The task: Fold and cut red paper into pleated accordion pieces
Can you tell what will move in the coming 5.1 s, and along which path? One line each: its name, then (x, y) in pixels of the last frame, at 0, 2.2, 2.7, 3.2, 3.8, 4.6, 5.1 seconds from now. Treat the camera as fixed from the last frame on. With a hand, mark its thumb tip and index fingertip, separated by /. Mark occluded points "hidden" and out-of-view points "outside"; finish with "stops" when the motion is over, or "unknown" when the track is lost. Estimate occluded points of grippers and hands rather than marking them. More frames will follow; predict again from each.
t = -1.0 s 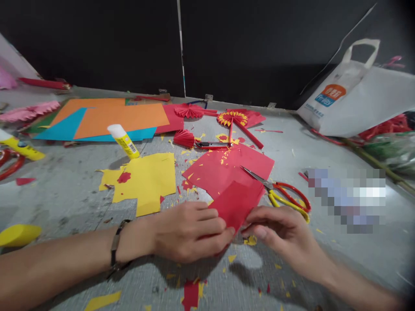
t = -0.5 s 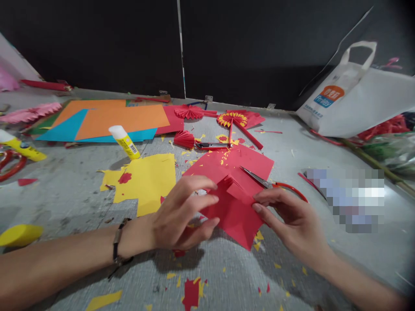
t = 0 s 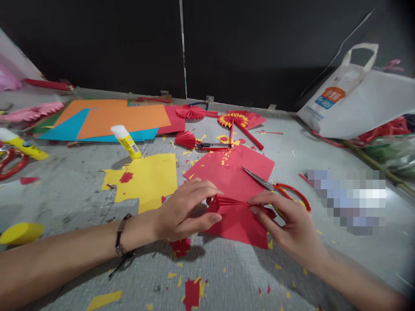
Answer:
partly pleated red paper sheet: (236, 218) (237, 218) (235, 216) (233, 212) (237, 195) (234, 198) (233, 200)
left hand: (221, 217)/(224, 201) (219, 203)/(218, 208) (218, 202)/(218, 207) (216, 199)/(218, 202) (209, 205)/(218, 209) (216, 208)/(227, 210) (218, 206)/(228, 205)

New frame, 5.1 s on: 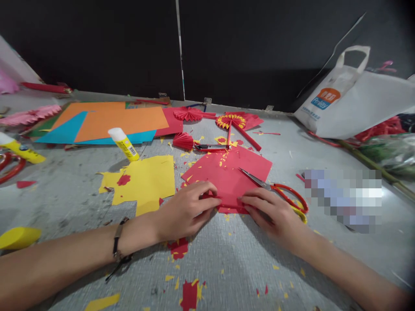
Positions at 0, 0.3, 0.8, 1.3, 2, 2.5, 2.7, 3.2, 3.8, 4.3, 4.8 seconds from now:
partly pleated red paper sheet: (230, 201) (229, 201) (228, 203) (227, 207) (229, 206) (229, 208) (230, 208) (230, 211) (230, 211) (230, 216) (228, 218)
left hand: (215, 207)/(226, 207) (216, 204)/(223, 204) (215, 202)/(214, 203) (219, 209)/(217, 208) (218, 203)/(217, 202) (218, 200)/(213, 204) (218, 201)/(217, 202) (216, 204)/(220, 197) (218, 206)/(219, 201) (222, 215)/(221, 213) (221, 213)/(219, 214)
right hand: (250, 208)/(238, 203) (247, 209)/(237, 204) (254, 204)/(241, 203) (244, 212)/(237, 209) (244, 210)/(241, 212) (241, 213)/(240, 218) (241, 212)/(240, 219) (240, 217)/(235, 216) (241, 216)/(239, 218) (239, 220)/(236, 220) (239, 219)/(234, 220)

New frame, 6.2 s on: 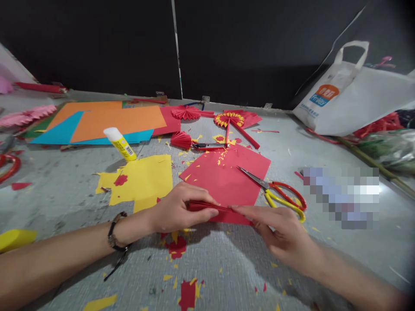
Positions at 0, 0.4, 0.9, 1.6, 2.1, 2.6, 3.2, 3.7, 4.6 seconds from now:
partly pleated red paper sheet: (226, 214) (227, 214) (221, 197) (245, 196) (253, 250) (245, 256) (240, 242) (230, 212) (230, 217)
left hand: (217, 211)/(219, 213) (216, 208)/(216, 216) (208, 192)/(207, 199) (219, 284)/(247, 230) (219, 259)/(238, 222) (222, 271)/(248, 226) (216, 248)/(239, 207) (222, 233)/(224, 226) (213, 222)/(223, 225)
right hand: (259, 226)/(231, 210) (252, 215)/(239, 197) (258, 208)/(256, 193) (247, 218)/(245, 218) (263, 221)/(248, 209) (251, 233)/(250, 245) (249, 223)/(246, 224) (249, 223)/(239, 223) (243, 227)/(235, 225)

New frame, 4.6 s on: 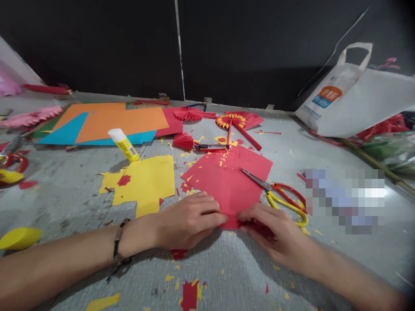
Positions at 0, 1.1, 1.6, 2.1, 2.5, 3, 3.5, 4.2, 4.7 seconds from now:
partly pleated red paper sheet: (231, 218) (229, 212) (227, 213) (228, 215) (230, 217) (231, 220) (234, 227) (232, 226) (229, 221)
left hand: (215, 223)/(225, 226) (220, 225)/(224, 221) (220, 217)/(216, 215) (221, 217)/(215, 218) (221, 222)/(223, 219) (221, 222)/(230, 213) (220, 223)/(230, 216) (218, 217)/(216, 225) (214, 210)/(207, 221)
right hand: (245, 228)/(237, 226) (245, 225)/(234, 221) (249, 220)/(239, 218) (248, 222)/(238, 217) (251, 222)/(240, 221) (250, 223)/(238, 217) (250, 225)/(240, 218) (248, 224)/(241, 213) (251, 215)/(248, 198)

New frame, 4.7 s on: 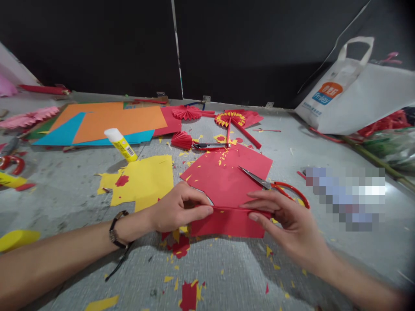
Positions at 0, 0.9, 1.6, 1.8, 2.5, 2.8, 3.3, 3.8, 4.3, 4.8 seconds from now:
partly pleated red paper sheet: (228, 221) (226, 218) (212, 270) (214, 264) (222, 273) (222, 273) (219, 272) (226, 213) (229, 207) (230, 207)
left hand: (213, 210)/(206, 221) (215, 205)/(208, 219) (230, 237)/(218, 250) (232, 233)/(218, 246) (240, 243)/(227, 260) (238, 241)/(216, 259) (238, 236)/(210, 248) (218, 190)/(215, 181) (222, 210)/(222, 207) (218, 215)/(217, 218)
right hand: (251, 214)/(248, 198) (271, 208)/(255, 191) (244, 232)/(236, 207) (242, 228)/(238, 210) (239, 247)/(230, 227) (239, 247)/(232, 223) (238, 244)/(231, 221) (236, 261)/(223, 250) (244, 230)/(234, 216) (261, 222)/(238, 217)

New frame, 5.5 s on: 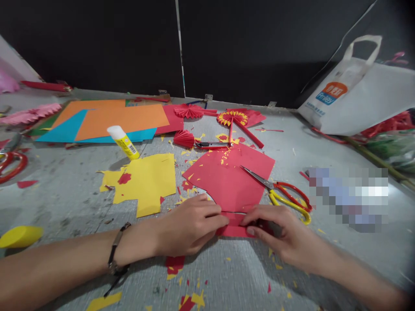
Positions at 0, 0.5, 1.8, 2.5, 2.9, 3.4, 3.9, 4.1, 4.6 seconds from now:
partly pleated red paper sheet: (234, 225) (234, 223) (231, 219) (236, 217) (236, 221) (234, 223) (234, 223) (234, 224) (234, 242)
left hand: (217, 227)/(229, 228) (219, 226)/(227, 232) (225, 225)/(219, 224) (225, 213)/(217, 217) (227, 217)/(221, 217) (224, 214)/(220, 218) (223, 217)/(218, 222) (225, 216)/(216, 224) (227, 231)/(219, 240)
right hand: (249, 228)/(242, 229) (252, 224)/(243, 229) (248, 223)/(241, 226) (250, 217)/(243, 218) (249, 218)/(243, 218) (248, 220)/(239, 219) (249, 220)/(241, 220) (248, 220)/(241, 221) (243, 237)/(233, 240)

